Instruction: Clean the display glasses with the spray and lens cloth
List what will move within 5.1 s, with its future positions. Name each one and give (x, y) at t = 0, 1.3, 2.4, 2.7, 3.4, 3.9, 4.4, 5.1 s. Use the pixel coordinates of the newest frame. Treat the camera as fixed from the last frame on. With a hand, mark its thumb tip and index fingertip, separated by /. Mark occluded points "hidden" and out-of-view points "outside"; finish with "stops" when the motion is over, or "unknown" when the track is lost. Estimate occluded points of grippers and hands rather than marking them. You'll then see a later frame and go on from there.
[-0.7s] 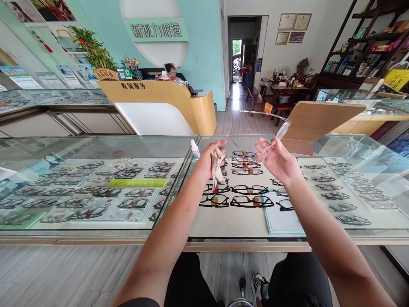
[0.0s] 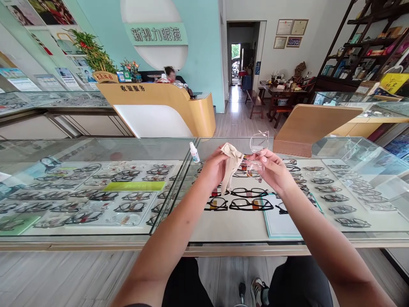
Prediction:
clear-framed eyeglasses: (258, 155) (273, 148) (276, 148) (267, 153) (254, 163) (242, 170) (250, 166) (256, 160)
beige lens cloth: (231, 164) (248, 163) (248, 164) (240, 167) (251, 172) (252, 180) (248, 178) (252, 172)
left hand: (230, 157)/(228, 148) (243, 159)/(232, 143) (239, 153)/(234, 156) (236, 152)/(231, 152) (248, 163)/(242, 159) (252, 169)/(247, 163) (246, 160)/(241, 159) (253, 171)/(245, 157)
right hand: (261, 158)/(262, 158) (277, 152)/(275, 151) (280, 151)/(277, 150) (271, 158)/(269, 158) (257, 178)/(260, 175) (250, 190)/(251, 187) (253, 180)/(256, 177) (256, 168)/(259, 165)

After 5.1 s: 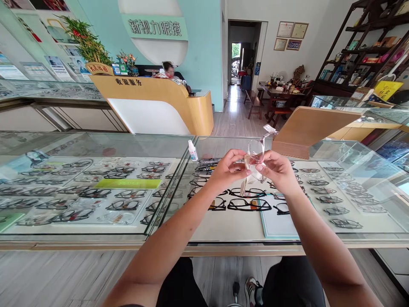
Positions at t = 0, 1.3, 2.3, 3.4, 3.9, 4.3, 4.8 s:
clear-framed eyeglasses: (256, 160) (264, 155) (267, 152) (266, 152) (265, 153) (255, 160) (247, 166)
beige lens cloth: (251, 172) (241, 167) (239, 165) (194, 150) (224, 153) (233, 162) (226, 160)
small white spray bottle: (192, 151) (192, 151) (192, 151) (192, 149) (208, 144) (225, 157) (229, 159)
left hand: (253, 172)/(245, 157) (235, 153)/(232, 155) (237, 153)/(235, 153) (196, 150)/(193, 148) (217, 151)/(215, 145) (224, 143)/(232, 157) (234, 154)/(232, 162)
right hand: (256, 168)/(259, 166) (268, 160)/(267, 161) (270, 155)/(269, 157) (268, 154)/(269, 157) (268, 154)/(268, 158) (256, 161)/(257, 164) (246, 168)/(246, 170)

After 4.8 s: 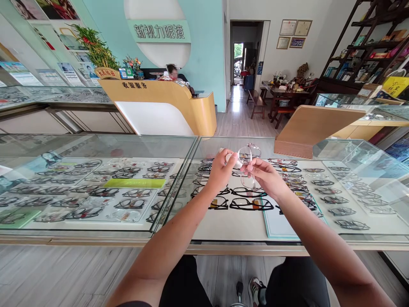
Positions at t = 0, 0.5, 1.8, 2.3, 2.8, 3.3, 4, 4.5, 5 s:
clear-framed eyeglasses: (249, 165) (252, 160) (256, 157) (256, 157) (262, 154) (266, 152) (264, 153) stops
beige lens cloth: (228, 159) (229, 160) (182, 152) (191, 154) (170, 134) (238, 160) (245, 169) stops
small white spray bottle: (231, 159) (232, 159) (186, 149) (190, 152) stops
left hand: (236, 153)/(234, 161) (236, 154)/(235, 162) (194, 147)/(192, 152) (198, 148)/(193, 155) (159, 131)/(164, 128) (238, 155)/(230, 136) (245, 160)/(236, 144) (242, 159)/(243, 157) (248, 165)/(242, 168)
right hand: (247, 167)/(248, 169) (255, 160)/(253, 164) (259, 156)/(259, 160) (259, 156)/(259, 161) (265, 152)/(264, 156) (271, 150)/(268, 154) (268, 156)/(266, 159) stops

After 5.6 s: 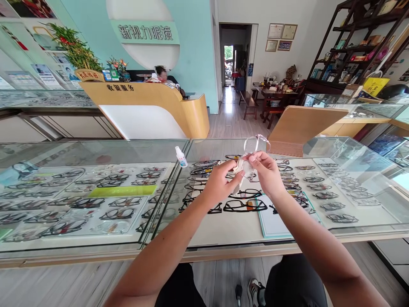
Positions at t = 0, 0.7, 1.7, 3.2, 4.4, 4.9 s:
clear-framed eyeglasses: (253, 155) (250, 157) (246, 158) stops
left hand: (244, 173)/(236, 177) (248, 172)/(244, 162) (252, 173)/(249, 171) stops
right hand: (250, 158)/(253, 161) (250, 159)/(252, 163) (248, 162)/(247, 168) stops

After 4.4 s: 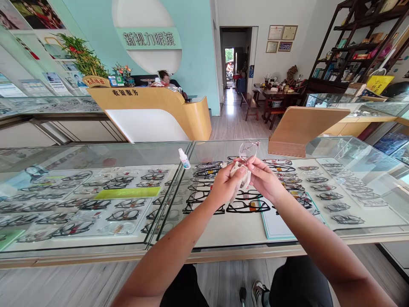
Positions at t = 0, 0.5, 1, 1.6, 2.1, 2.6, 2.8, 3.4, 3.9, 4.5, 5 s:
clear-framed eyeglasses: (247, 161) (247, 161) (247, 161) (248, 160) (246, 162) (245, 161) (246, 161) (246, 162) (251, 158) (239, 170) (240, 171)
beige lens cloth: (242, 177) (241, 174) (243, 175) (245, 176) (242, 182) (240, 179) (242, 182) (239, 180) (233, 176) (229, 171) (230, 172)
left hand: (246, 168)/(249, 169) (251, 174)/(249, 170) (252, 179)/(252, 171) (250, 177)/(253, 167) (245, 168)/(249, 172) (252, 173)/(250, 171) (245, 167)/(249, 173) (249, 171)/(248, 172) (227, 156)/(236, 161) (218, 154)/(231, 159) (222, 154)/(233, 159)
right hand: (249, 164)/(248, 167) (249, 165)/(250, 169) (250, 163)/(252, 168) (252, 161)/(253, 168) (250, 164)/(249, 169) (248, 164)/(248, 170) (250, 163)/(250, 169) (249, 166)/(248, 170) (255, 158)/(256, 165) (241, 173)/(244, 177) (240, 173)/(242, 178)

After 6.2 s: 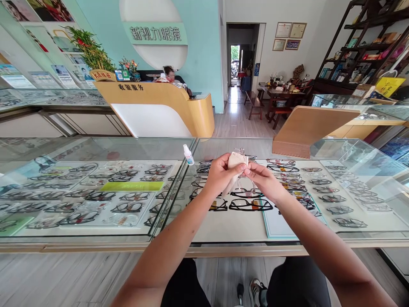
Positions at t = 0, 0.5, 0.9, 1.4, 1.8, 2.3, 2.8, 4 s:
left hand: (248, 165)/(241, 163) (243, 162)/(241, 160) (246, 167)/(243, 163) (239, 160)/(239, 164) (245, 163)/(245, 161) (248, 166)/(243, 163) (239, 160)/(242, 164) (248, 168)/(242, 166)

